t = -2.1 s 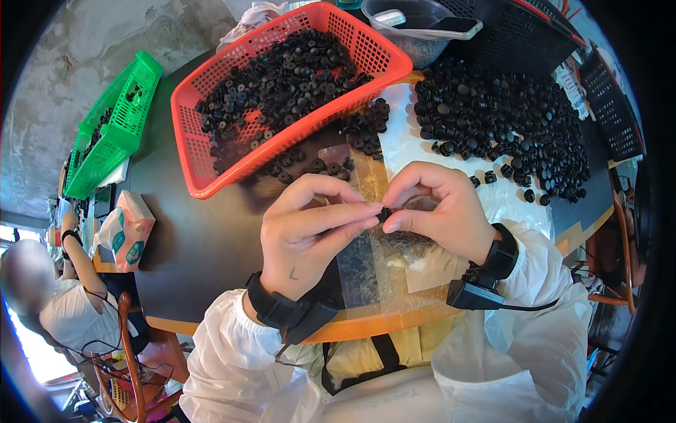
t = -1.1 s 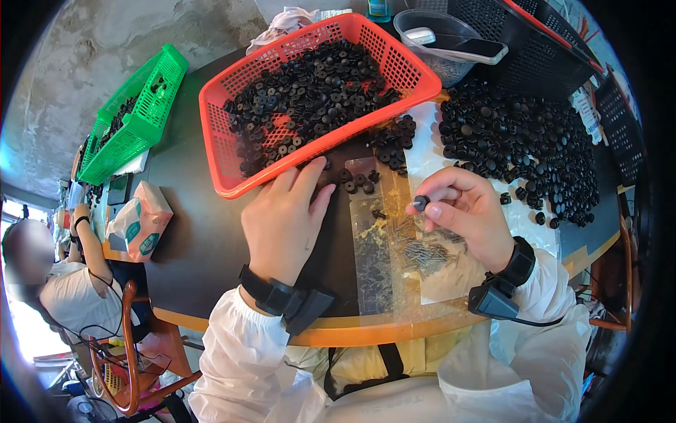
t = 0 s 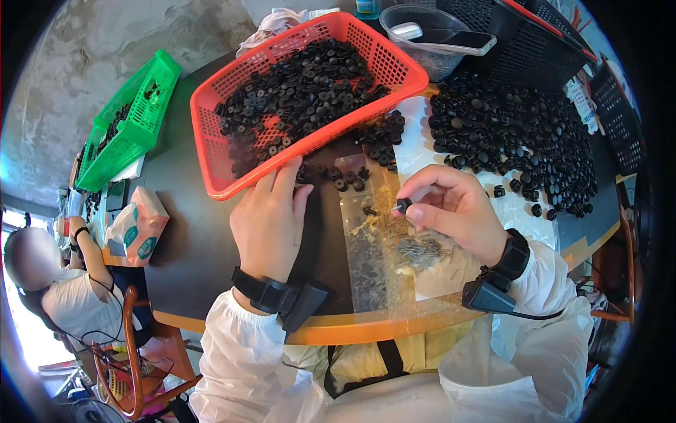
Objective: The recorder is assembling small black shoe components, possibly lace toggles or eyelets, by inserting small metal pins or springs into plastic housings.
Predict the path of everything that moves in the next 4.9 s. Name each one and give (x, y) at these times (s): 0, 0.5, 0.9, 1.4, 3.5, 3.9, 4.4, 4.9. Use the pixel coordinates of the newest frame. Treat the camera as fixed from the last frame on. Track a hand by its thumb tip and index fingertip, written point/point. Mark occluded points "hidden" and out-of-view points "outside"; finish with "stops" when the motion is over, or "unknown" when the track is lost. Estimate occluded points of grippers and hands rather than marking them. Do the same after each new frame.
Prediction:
black plastic cap with metal pin: (402, 205) (396, 210) (396, 213) (399, 210) (393, 208) (396, 220) (399, 226) (395, 231)
black round plastic housing: hidden (374, 215) (369, 206) (381, 209) (382, 208) (388, 219) (390, 222) (388, 232)
left hand: (306, 189)/(300, 168) (364, 225)/(363, 201) (368, 221)/(369, 192) (373, 222)/(373, 195) (374, 216)/(371, 198) (378, 226)/(382, 204) (381, 237)/(380, 205) (387, 251)/(387, 215)
right hand: (409, 213)/(400, 196) (401, 220)/(394, 200) (402, 225)/(396, 203) (401, 224)/(396, 199) (402, 225)/(398, 180) (401, 228)/(397, 202) (398, 235)/(374, 198) (397, 239)/(374, 201)

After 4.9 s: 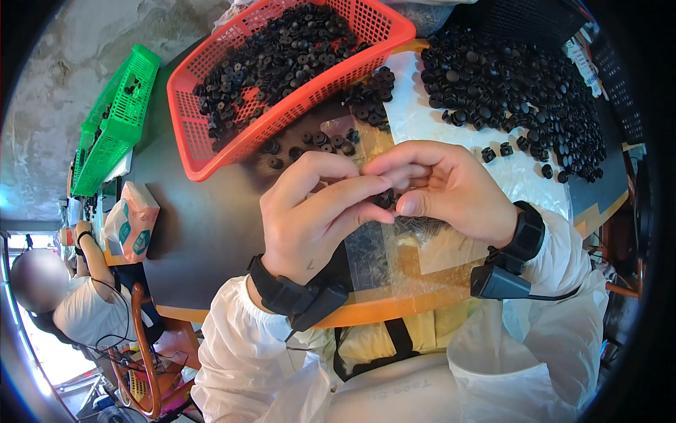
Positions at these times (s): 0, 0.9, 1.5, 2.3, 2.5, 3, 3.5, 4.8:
black plastic cap with metal pin: (392, 198) (407, 141) hidden hidden hidden hidden hidden hidden
black round plastic housing: (383, 199) (407, 141) hidden hidden hidden hidden hidden hidden
black round plastic cap: hidden hidden hidden hidden hidden (333, 167) hidden (377, 178)
left hand: (385, 221)/(380, 179) (374, 205)/(373, 180) (364, 196)/(375, 180) (292, 163)/(288, 142) (305, 166)/(301, 147) (347, 183)/(334, 155) (344, 164)/(342, 134) (370, 187)/(378, 169)
right hand: (394, 206)/(365, 165) (420, 157)/(404, 124) (423, 167)/(408, 159) (423, 181)/(415, 172) (418, 178)/(413, 167) (414, 176)/(406, 162) (412, 178)/(403, 166) (407, 182)/(402, 169)

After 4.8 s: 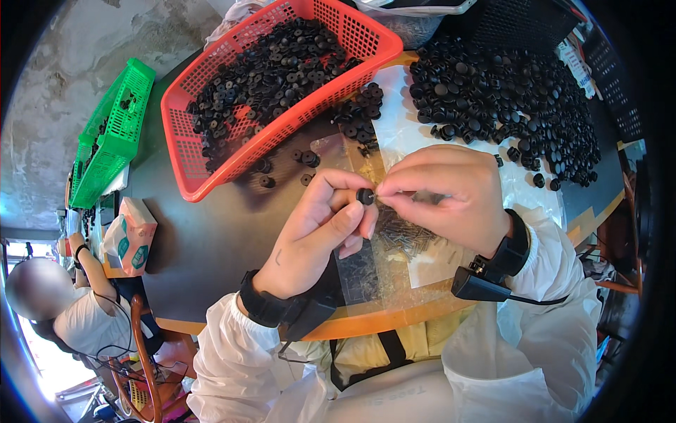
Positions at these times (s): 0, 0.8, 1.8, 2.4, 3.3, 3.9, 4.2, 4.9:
black round plastic cap: (365, 197) (391, 183) (383, 207) (383, 214) (391, 216) (396, 232) (403, 241) (400, 253)
black round plastic housing: hidden (354, 207) (368, 208) (371, 216) (381, 219) (388, 232) (393, 243) (385, 254)
left hand: (358, 206)/(366, 187) (349, 190)/(371, 175) (369, 226)/(361, 189) (367, 231)/(366, 201) (377, 238)/(371, 203) (388, 245)/(384, 209) (393, 256)/(387, 222) (392, 266)/(385, 233)
right hand: (395, 199)/(390, 187) (394, 204)/(381, 170) (381, 223)/(388, 196) (382, 228)/(390, 201) (394, 224)/(405, 202) (403, 235)/(371, 228) (396, 255)/(375, 240) (397, 264)/(374, 251)

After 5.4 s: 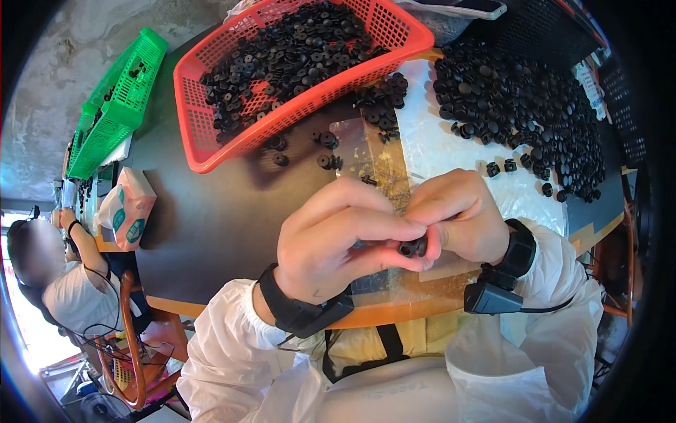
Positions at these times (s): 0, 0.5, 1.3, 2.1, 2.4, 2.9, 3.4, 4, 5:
black round plastic cap: (420, 246) (420, 246) (412, 246) (406, 254) (405, 225) (405, 228) (406, 229) (407, 245) (447, 161)
black round plastic housing: (408, 249) (407, 248) (403, 247) (403, 253) (396, 224) (397, 228) (400, 231) (401, 248) (445, 161)
left hand: (416, 274)/(407, 228) (419, 259)/(409, 230) (399, 238)/(409, 224) (409, 249)/(410, 237) (399, 238)/(401, 213) (402, 252)/(397, 209) (402, 255)/(395, 212) (418, 255)/(375, 233) (331, 190)/(317, 163)
right hand: (413, 248)/(394, 231) (414, 240)/(390, 228) (413, 234)/(388, 227) (400, 286)/(408, 248) (410, 242)/(388, 213) (411, 238)/(383, 215) (414, 235)/(388, 219) (409, 257)/(410, 236) (437, 185)/(445, 163)

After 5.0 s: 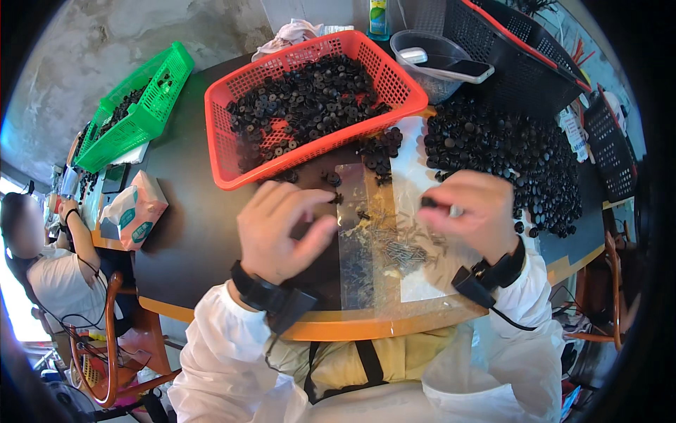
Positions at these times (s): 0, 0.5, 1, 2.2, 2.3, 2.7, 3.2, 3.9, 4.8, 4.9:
black round plastic cap: hidden hidden hidden (392, 188) (394, 204) (389, 211) (385, 210) (398, 204) (360, 174) (363, 175)
black round plastic housing: hidden hidden hidden hidden hidden hidden hidden (356, 191) (313, 195) (316, 196)
left hand: (333, 219)/(324, 196) (298, 206)/(308, 197) (282, 205)/(290, 197) (346, 220)/(359, 197) (377, 216)/(401, 193) (382, 226)/(388, 202) (382, 227)/(384, 196) (370, 206)/(364, 170) (361, 188)/(355, 165) (364, 190)/(359, 167)
right hand: (419, 220)/(427, 203) (473, 144)/(473, 122) (395, 156)/(384, 143) (402, 197)/(389, 174) (405, 204)/(392, 168) (399, 215)/(392, 193) (397, 215)/(390, 194) (406, 210)/(396, 181) (396, 229)/(395, 218) (396, 231)/(395, 220)

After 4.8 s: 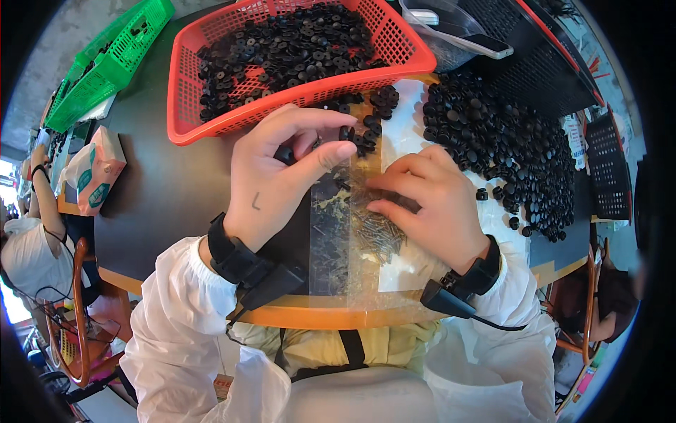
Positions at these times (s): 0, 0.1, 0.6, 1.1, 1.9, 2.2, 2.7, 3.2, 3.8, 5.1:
black round plastic cap: (346, 134) (350, 136) (377, 179) (385, 192) (397, 204) (411, 171) (401, 178) (395, 183) (379, 193) (384, 197)
black round plastic housing: (285, 154) (289, 155) hidden hidden hidden hidden (325, 147) (358, 176) (366, 189) (373, 193)
small metal pin: hidden hidden (393, 186) (395, 193) (396, 205) (410, 168) (390, 177) (386, 180) hidden hidden
left hand: (346, 151)/(341, 122) (350, 154)/(346, 125) (373, 187)/(379, 174) (381, 199)/(383, 191) (381, 185)/(399, 191) (331, 136)/(355, 130) (335, 143)/(337, 150) (354, 192)/(356, 156) (364, 206)/(362, 166) (364, 206)/(370, 175)
right hand: (381, 205)/(381, 192) (381, 207)/(381, 194) (398, 198)/(397, 174) (398, 204)/(398, 188) (390, 218)/(390, 181) (402, 191)/(418, 160) (396, 195)/(403, 166) (393, 197)/(398, 171) (378, 211)/(383, 181) (386, 204)/(390, 176)

